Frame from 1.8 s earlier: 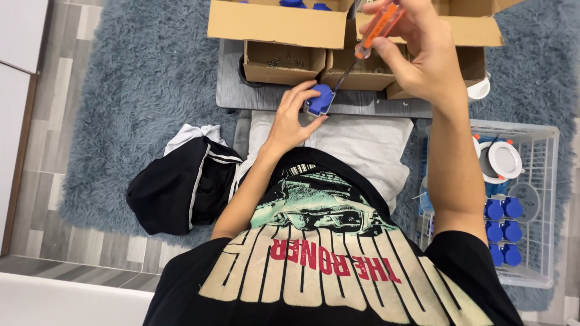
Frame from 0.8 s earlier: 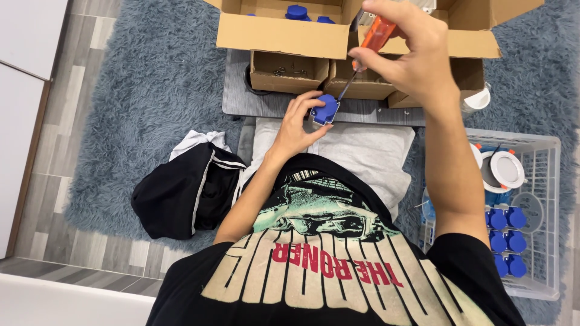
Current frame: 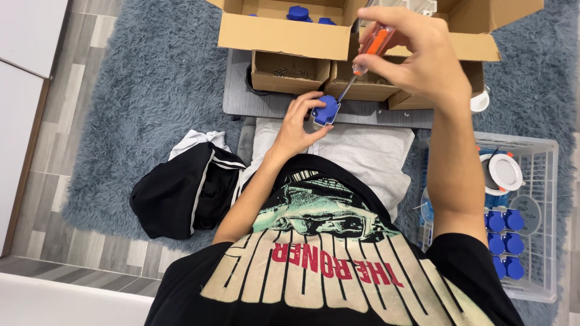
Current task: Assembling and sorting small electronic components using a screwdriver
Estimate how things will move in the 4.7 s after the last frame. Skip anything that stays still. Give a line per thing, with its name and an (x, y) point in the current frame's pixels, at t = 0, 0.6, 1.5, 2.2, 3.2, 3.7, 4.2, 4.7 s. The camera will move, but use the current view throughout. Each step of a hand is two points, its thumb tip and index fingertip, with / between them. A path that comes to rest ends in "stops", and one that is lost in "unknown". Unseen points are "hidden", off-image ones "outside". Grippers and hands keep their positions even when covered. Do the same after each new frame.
right hand: (357, 62)/(360, 14) (377, 73)/(357, 11) (379, 74)/(359, 15) (346, 53)/(361, 11) (374, 75)/(358, 11) (346, 55)/(354, 17) (377, 76)/(362, 21) (343, 50)/(366, 11)

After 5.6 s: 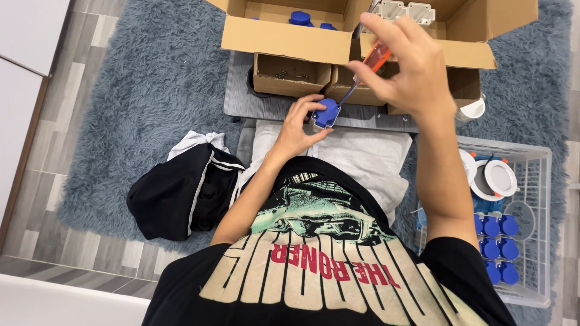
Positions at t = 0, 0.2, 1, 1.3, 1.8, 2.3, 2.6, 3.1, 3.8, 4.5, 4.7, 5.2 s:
orange-handled screwdriver: (366, 69) (366, 76) (365, 75) (366, 75) (362, 76) (362, 78) (386, 63) (329, 63) (336, 72) (378, 91) (376, 100) (376, 103)
small metal screw: hidden hidden hidden hidden hidden hidden hidden hidden hidden (296, 82) (296, 93) (296, 96)
left hand: (330, 132)/(324, 108) (330, 131)/(324, 108) (329, 132)/(323, 108) (329, 133)/(323, 109) (328, 132)/(323, 109) (327, 133)/(322, 110) (327, 131)/(322, 108) (326, 133)/(323, 109) (330, 129)/(317, 105) (297, 99)/(288, 76) (295, 100)/(294, 85) (292, 98)/(297, 91)
right hand: (351, 60)/(363, 16) (380, 81)/(368, 21) (376, 83)/(364, 23) (358, 77)/(366, 25) (368, 79)/(367, 49) (350, 60)/(376, 38) (389, 45)/(430, 23) (330, 68)/(347, 46) (338, 76)/(358, 59) (407, 97)/(430, 87) (408, 104)/(430, 94) (411, 107)/(430, 95)

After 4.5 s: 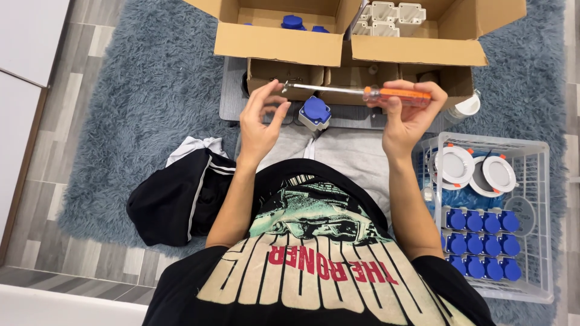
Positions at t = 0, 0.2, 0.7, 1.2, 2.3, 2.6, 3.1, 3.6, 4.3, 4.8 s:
orange-handled screwdriver: (367, 92) (365, 101) (365, 104) (384, 97) (382, 103) (381, 105) (398, 95) (371, 73) (350, 65) (343, 72)
small metal screw: (285, 86) (286, 97) (287, 100) (306, 84) (301, 95) (300, 97) (302, 112) (327, 108) (324, 114) hidden
left hand: (288, 102)/(278, 80) (286, 103)/(284, 89) (283, 102)/(288, 95) (285, 63)/(285, 55) (301, 98)/(297, 93) (300, 99)/(295, 95) (315, 118)/(312, 102) (320, 130)/(317, 102) (324, 134)/(316, 110) (327, 136)/(322, 110)
right hand: (395, 97)/(418, 86) (396, 104)/(418, 93) (399, 106)/(419, 94) (418, 103)/(437, 96) (422, 108)/(443, 96) (417, 110)/(443, 97) (428, 92)/(486, 65) (390, 59)/(414, 35) (340, 67)/(356, 23) (352, 73)/(344, 22)

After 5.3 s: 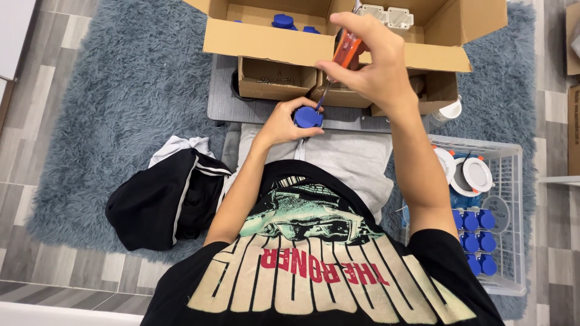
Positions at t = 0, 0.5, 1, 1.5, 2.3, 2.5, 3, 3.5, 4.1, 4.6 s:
orange-handled screwdriver: (337, 65) (335, 75) (337, 71) (336, 73) (336, 79) (338, 76) (333, 78) (335, 73) (334, 79) (330, 79)
right hand: (318, 63)/(334, 19) (350, 82)/(333, 29) (314, 69)/(333, 23) (336, 77)/(331, 32) (354, 83)/(332, 33) (334, 80)/(330, 31) (343, 79)/(327, 21) (327, 74)/(331, 31) (343, 87)/(327, 37) (320, 84)/(315, 42)

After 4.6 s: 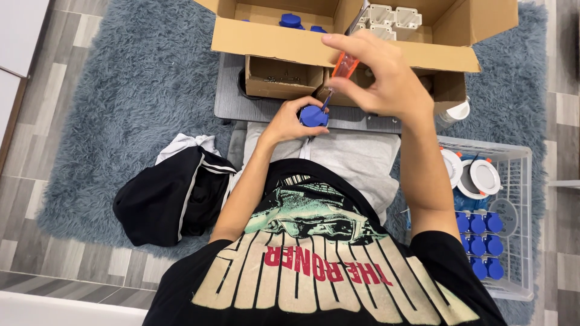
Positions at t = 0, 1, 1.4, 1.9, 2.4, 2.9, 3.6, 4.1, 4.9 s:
orange-handled screwdriver: (339, 77) (348, 73) (364, 89) (327, 162) (334, 158) stops
white socket with blue cap: (314, 117) (315, 113) (313, 114) (313, 113) (313, 114) (327, 125) (333, 127) stops
left hand: (324, 134)/(323, 111) (330, 125)/(319, 103) (329, 126)/(320, 106) (330, 129)/(317, 97) (326, 127)/(316, 101) (330, 141)/(325, 113) (326, 141)/(328, 109) (328, 147)/(330, 113) (328, 151)/(331, 114)
right hand: (328, 83)/(324, 39) (339, 68)/(363, 33) (357, 88)/(390, 57) (299, 168)/(292, 155) (305, 160)/(304, 147) (355, 129)/(341, 123) (335, 150)/(353, 112) (343, 140)/(350, 112) (346, 135)/(348, 110)

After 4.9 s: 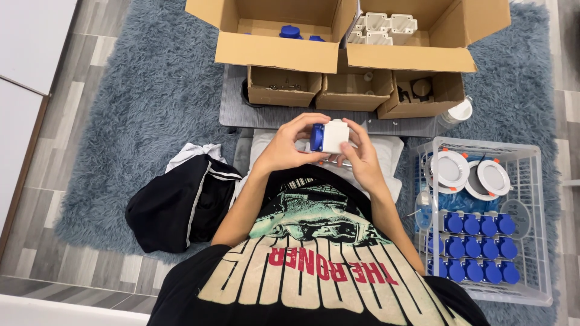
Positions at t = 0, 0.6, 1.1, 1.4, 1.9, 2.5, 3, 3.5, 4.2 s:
right hand: (344, 141)/(345, 118) (331, 158)/(343, 126) (338, 146)/(341, 121) (331, 157)/(343, 122) (334, 150)/(344, 121) (341, 148)/(340, 120) (332, 154)/(344, 123) (334, 152)/(342, 123) (333, 151)/(337, 130)

